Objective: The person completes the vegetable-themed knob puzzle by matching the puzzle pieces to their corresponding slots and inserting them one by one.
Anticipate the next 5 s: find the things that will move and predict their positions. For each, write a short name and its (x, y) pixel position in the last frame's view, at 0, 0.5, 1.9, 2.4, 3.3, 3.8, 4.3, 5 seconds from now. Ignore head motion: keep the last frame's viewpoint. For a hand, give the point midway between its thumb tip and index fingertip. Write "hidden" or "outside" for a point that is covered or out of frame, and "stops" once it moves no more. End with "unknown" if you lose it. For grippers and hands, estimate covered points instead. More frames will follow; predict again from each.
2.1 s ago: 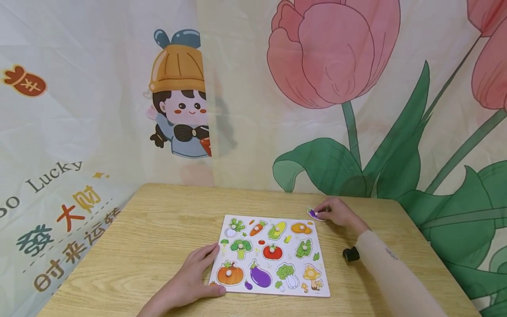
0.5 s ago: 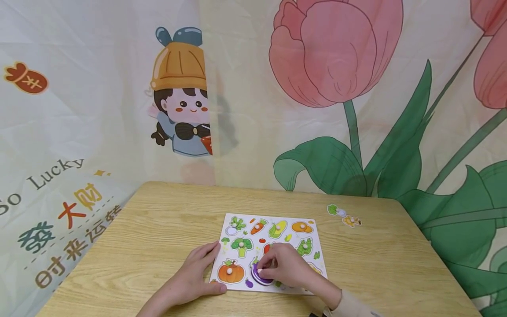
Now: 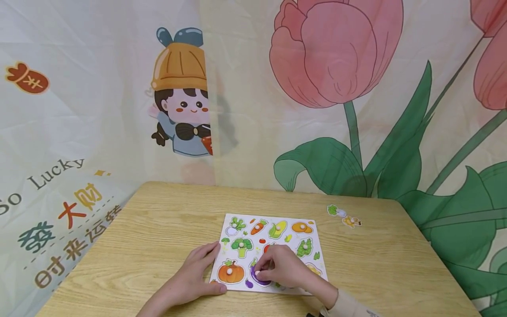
green and white cabbage puzzle piece: (336, 211) (336, 211) (336, 211) (336, 211) (336, 211) (336, 211) (332, 209) (320, 230)
right hand: (243, 272) (244, 271) (248, 268) (288, 232) (322, 207) (322, 209) (318, 208) (307, 230)

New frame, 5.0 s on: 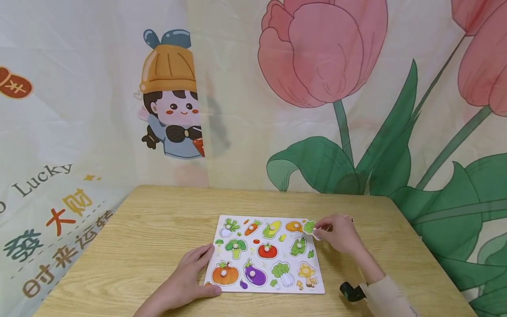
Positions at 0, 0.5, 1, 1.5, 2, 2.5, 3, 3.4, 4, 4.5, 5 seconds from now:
green and white cabbage puzzle piece: (313, 229) (292, 260) (286, 269) (283, 273) stops
right hand: (300, 229) (279, 259) (273, 267) (270, 271) (269, 272) (268, 272) (268, 272) (276, 261) (316, 227) (332, 215) (327, 216)

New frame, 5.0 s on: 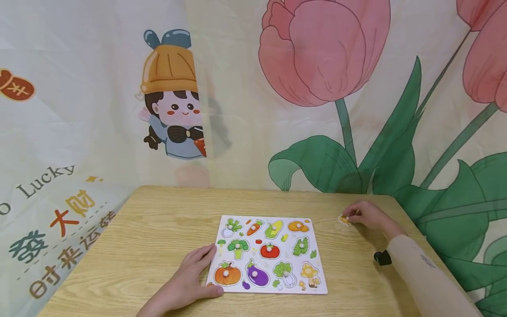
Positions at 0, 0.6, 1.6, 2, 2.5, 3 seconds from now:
yellow mushroom puzzle piece: (347, 219) (348, 219) (328, 260) (315, 271) (312, 273) (311, 275)
right hand: (330, 216) (332, 217) (311, 257) (300, 267) (294, 269) (293, 270)

